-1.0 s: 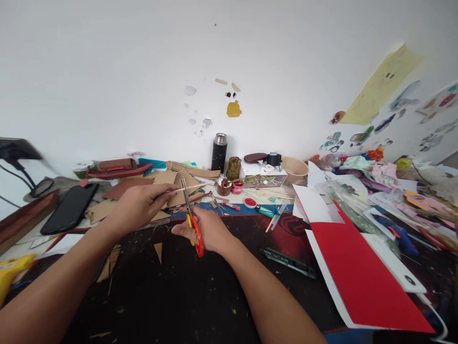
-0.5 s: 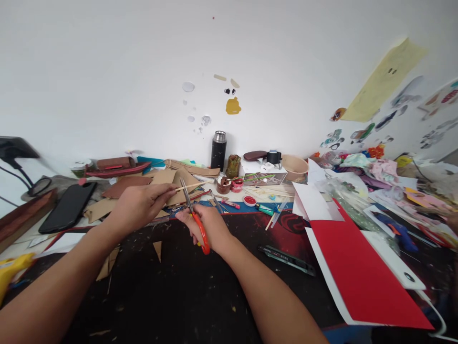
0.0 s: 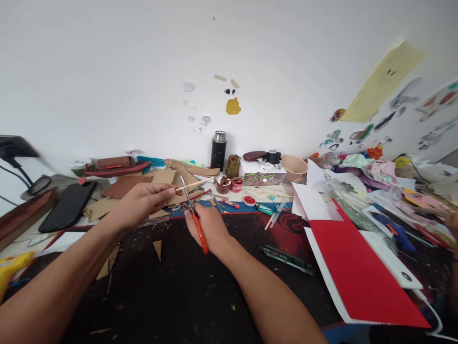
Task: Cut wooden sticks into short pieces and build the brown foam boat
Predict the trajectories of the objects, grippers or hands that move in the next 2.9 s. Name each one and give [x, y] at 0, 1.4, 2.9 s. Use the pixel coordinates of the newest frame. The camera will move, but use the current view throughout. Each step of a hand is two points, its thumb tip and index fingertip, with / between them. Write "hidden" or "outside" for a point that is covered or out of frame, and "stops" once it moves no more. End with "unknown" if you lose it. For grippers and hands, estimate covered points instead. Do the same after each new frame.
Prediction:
left hand: [178, 188]/[173, 202] [177, 190]/[178, 200] [167, 195]/[171, 194]
right hand: [185, 212]/[189, 219] [186, 214]/[189, 218] [172, 222]/[182, 221]

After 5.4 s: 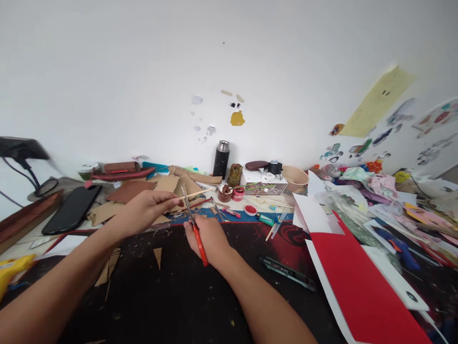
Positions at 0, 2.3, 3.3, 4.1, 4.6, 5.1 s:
scissors with red and yellow handles: [195, 227] [173, 254] stops
thin wooden stick: [188, 196] hidden [187, 204] [189, 209] [190, 210] [190, 205]
right hand: [185, 224]/[188, 228] [190, 212]/[191, 206] [195, 205]/[192, 209] [190, 210]/[194, 219] [192, 211]/[195, 218] [193, 210]/[192, 216]

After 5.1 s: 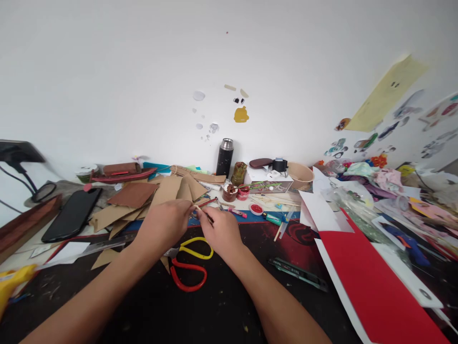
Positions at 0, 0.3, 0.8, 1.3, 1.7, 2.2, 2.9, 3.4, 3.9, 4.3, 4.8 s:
thin wooden stick: [195, 206] [197, 203] [193, 219] [198, 222] [198, 223] [196, 219] [195, 218] [195, 216] [192, 211] stops
left hand: [190, 207]/[188, 217] [200, 203]/[194, 215] [197, 201]/[194, 207] [203, 210]/[195, 212] [208, 210]/[198, 215] [205, 206]/[195, 211] [208, 214]/[201, 212] [210, 212]/[200, 211] [202, 202]/[194, 208] stops
right hand: [199, 212]/[197, 218] [198, 211]/[196, 227] [197, 210]/[190, 216] [200, 207]/[197, 219] [199, 208]/[194, 222] [193, 213]/[186, 224] [189, 219]/[190, 228] [189, 217]/[193, 230] [192, 212]/[189, 226] [191, 214]/[186, 228] [193, 214]/[192, 226]

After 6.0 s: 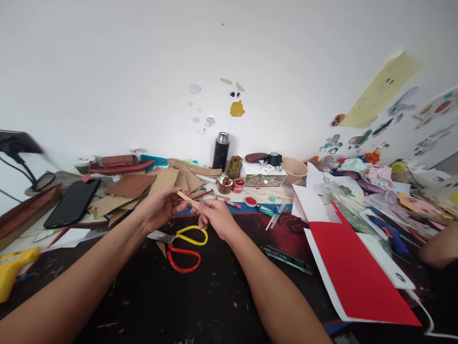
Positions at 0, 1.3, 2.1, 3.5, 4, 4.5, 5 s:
left hand: [182, 190]/[183, 192] [187, 201]/[182, 207] [193, 205]/[184, 213] [196, 197]/[196, 196] [196, 196]/[196, 195] stops
right hand: [192, 201]/[193, 212] [201, 195]/[196, 205] [198, 198]/[197, 203] [204, 193]/[203, 199] stops

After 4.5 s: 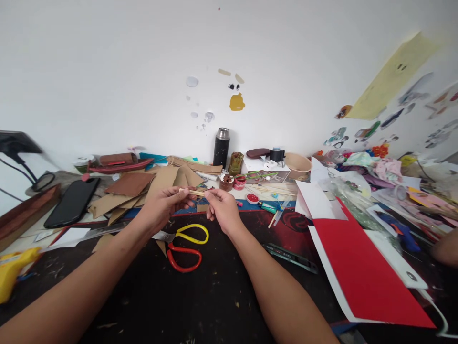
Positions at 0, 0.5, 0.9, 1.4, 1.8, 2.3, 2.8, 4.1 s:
left hand: [193, 190]/[195, 193] [193, 191]/[193, 195] [197, 194]/[195, 197] [188, 182]/[198, 192] [189, 187]/[200, 191] stops

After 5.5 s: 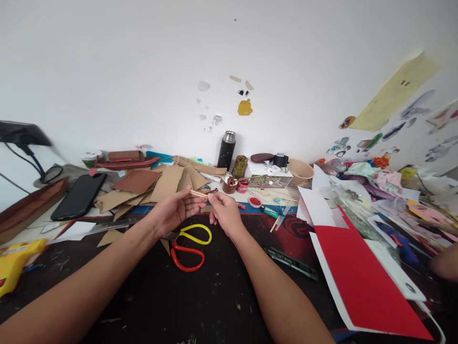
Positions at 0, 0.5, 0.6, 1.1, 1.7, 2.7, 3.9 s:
left hand: [192, 189]/[203, 193] [192, 189]/[202, 194] [192, 189]/[203, 194] [201, 189]/[203, 195] [201, 192]/[200, 197] [202, 193]/[201, 196] [204, 193]/[198, 203]

